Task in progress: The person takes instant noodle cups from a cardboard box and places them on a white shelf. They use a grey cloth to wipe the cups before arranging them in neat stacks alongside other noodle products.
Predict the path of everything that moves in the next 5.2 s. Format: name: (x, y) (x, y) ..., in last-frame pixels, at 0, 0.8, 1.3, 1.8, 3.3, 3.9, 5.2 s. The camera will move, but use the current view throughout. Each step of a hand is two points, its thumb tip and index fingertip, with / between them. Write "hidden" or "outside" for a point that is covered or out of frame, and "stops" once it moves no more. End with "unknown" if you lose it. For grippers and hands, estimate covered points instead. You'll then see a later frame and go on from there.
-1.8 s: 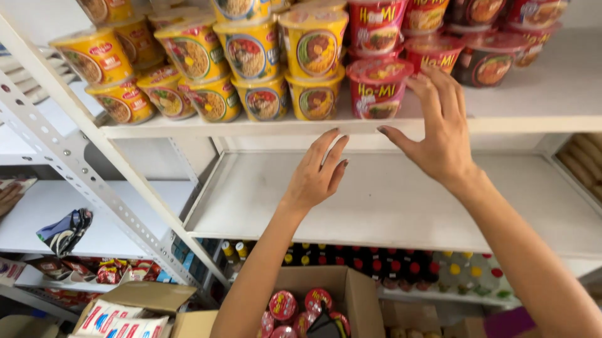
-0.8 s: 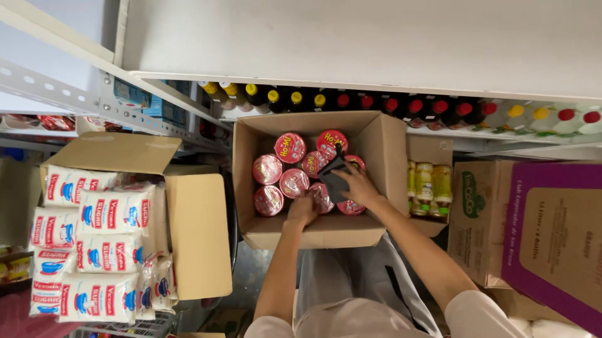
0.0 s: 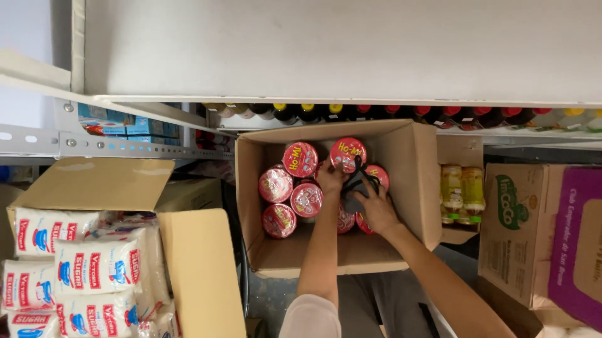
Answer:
grey cloth: (356, 191) (399, 219) outside (501, 248) (428, 286) outside (381, 246)
pink-red Ho-Mi noodle cup: (347, 154) (342, 204) outside (485, 281) (446, 316) outside (351, 253)
left hand: (342, 161)/(336, 154) (321, 208)/(327, 199) (390, 244)/(394, 230) (413, 249)/(400, 200) outside/(391, 261) (442, 308)/(384, 273) (319, 226)/(323, 222)
right hand: (367, 212)/(350, 193) (400, 233)/(410, 195) outside/(525, 253) (528, 179)/(449, 169) (437, 214)/(405, 211) outside/(447, 323) (371, 218)/(376, 201)

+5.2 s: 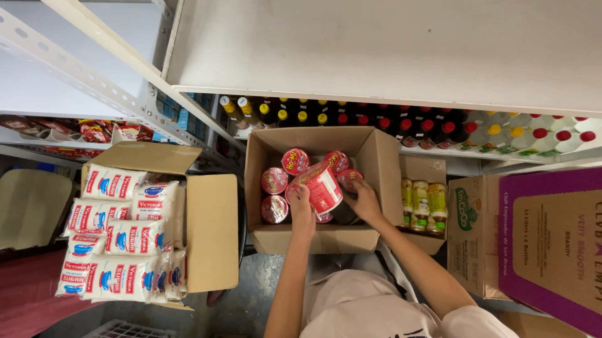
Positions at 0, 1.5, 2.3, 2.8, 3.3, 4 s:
grey cloth: (346, 207) (538, 269) stops
pink-red Ho-Mi noodle cup: (319, 188) outside hidden hidden hidden hidden
left hand: (302, 184)/(306, 187) outside outside outside outside outside
right hand: (343, 193)/(347, 181) outside unknown

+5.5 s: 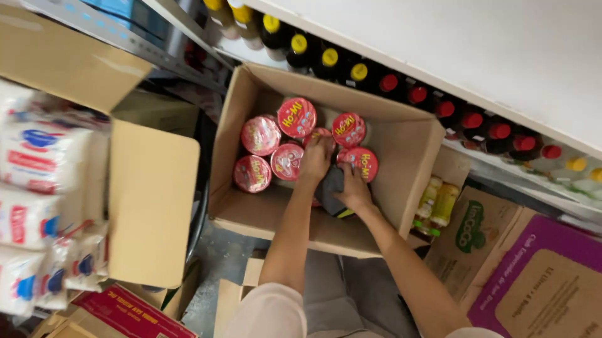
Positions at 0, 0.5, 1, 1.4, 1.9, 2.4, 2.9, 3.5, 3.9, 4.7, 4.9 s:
grey cloth: (332, 191) (351, 176) (401, 152) (416, 183) (407, 176) (446, 213) (476, 296) (559, 248) outside outside outside
pink-red Ho-Mi noodle cup: (348, 129) (361, 122) (362, 122) (358, 122) (363, 121) (394, 195) (456, 313) (549, 336) outside outside outside
left hand: (328, 152)/(331, 139) (347, 141)/(367, 116) (346, 136)/(363, 125) (343, 137)/(357, 124) (351, 132)/(359, 117) (364, 190)/(368, 173) (420, 282)/(428, 264) outside outside outside outside
right hand: (333, 194)/(341, 164) (355, 180)/(369, 155) (392, 154)/(419, 147) (412, 189)/(440, 184) (407, 191)/(430, 182) (429, 218)/(489, 201) (450, 287)/(489, 254) (544, 250)/(509, 212) outside outside outside

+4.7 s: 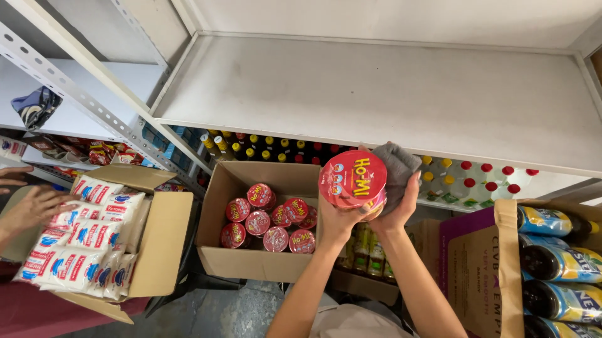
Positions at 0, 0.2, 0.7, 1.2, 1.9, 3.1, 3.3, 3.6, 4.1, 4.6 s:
grey cloth: (397, 171) (387, 166) (375, 181) (315, 185) (293, 205) (290, 224) stops
pink-red Ho-Mi noodle cup: (354, 181) (353, 177) (340, 185) (312, 185) (260, 198) (324, 85) outside outside outside outside
left hand: (369, 206)/(343, 169) (374, 206)/(338, 166) (359, 202)/(314, 162) (323, 201)/(303, 170) (270, 202)/(253, 194) (312, 122)/(276, 53) (335, 34)/outside outside outside outside
right hand: (421, 174)/(386, 147) (400, 175)/(366, 161) (393, 171)/(373, 159) (316, 207)/(311, 174) (300, 221)/(290, 198) (343, 121)/(363, 53) (370, 35)/outside outside outside outside

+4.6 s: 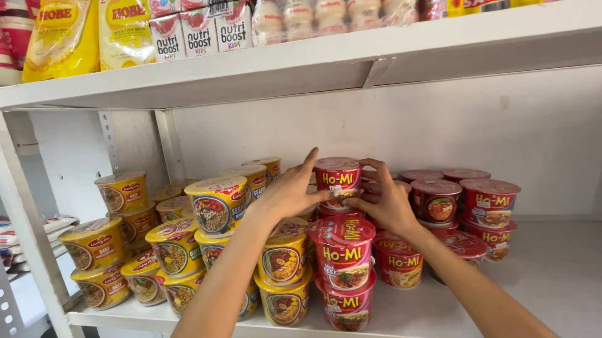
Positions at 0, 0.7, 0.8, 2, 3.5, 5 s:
left hand: (328, 195)/(310, 147) (331, 198)/(316, 157) (331, 199)/(316, 156) (316, 312)/(328, 292) outside outside
right hand: (349, 202)/(364, 162) (348, 207)/(373, 159) (349, 207)/(374, 161) (390, 313)/(401, 288) outside outside

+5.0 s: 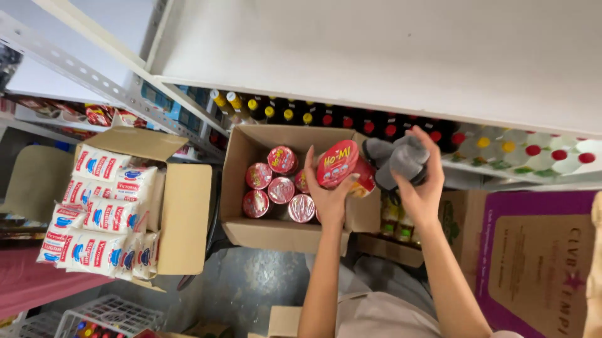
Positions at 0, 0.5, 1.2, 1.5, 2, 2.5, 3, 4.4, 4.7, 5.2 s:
grey cloth: (398, 161) (428, 192) (473, 198) (475, 187) (504, 209) (500, 208) (518, 207) (363, 206) (331, 207) (306, 216)
red and yellow Ho-Mi noodle cup: (344, 168) (398, 175) (428, 206) (432, 197) (456, 204) (456, 204) (471, 191) (331, 186) (297, 187) (356, 171)
left hand: (359, 176)/(316, 147) (395, 175)/(349, 147) (379, 166)/(387, 149) (401, 165)/(378, 145) (458, 202)/(421, 153) (415, 172)/(403, 144) (508, 214)/(447, 163) (356, 194)/(320, 176) (309, 191)/(284, 181) (327, 170)/(333, 162)
right hand: (397, 166)/(419, 130) (399, 219)/(417, 160) (471, 193)/(436, 157) (468, 173)/(461, 160) (487, 205)/(478, 164) (507, 186)/(466, 151) (495, 197)/(499, 173) (362, 190)/(368, 183) (321, 205)/(330, 189) (370, 199)/(390, 151)

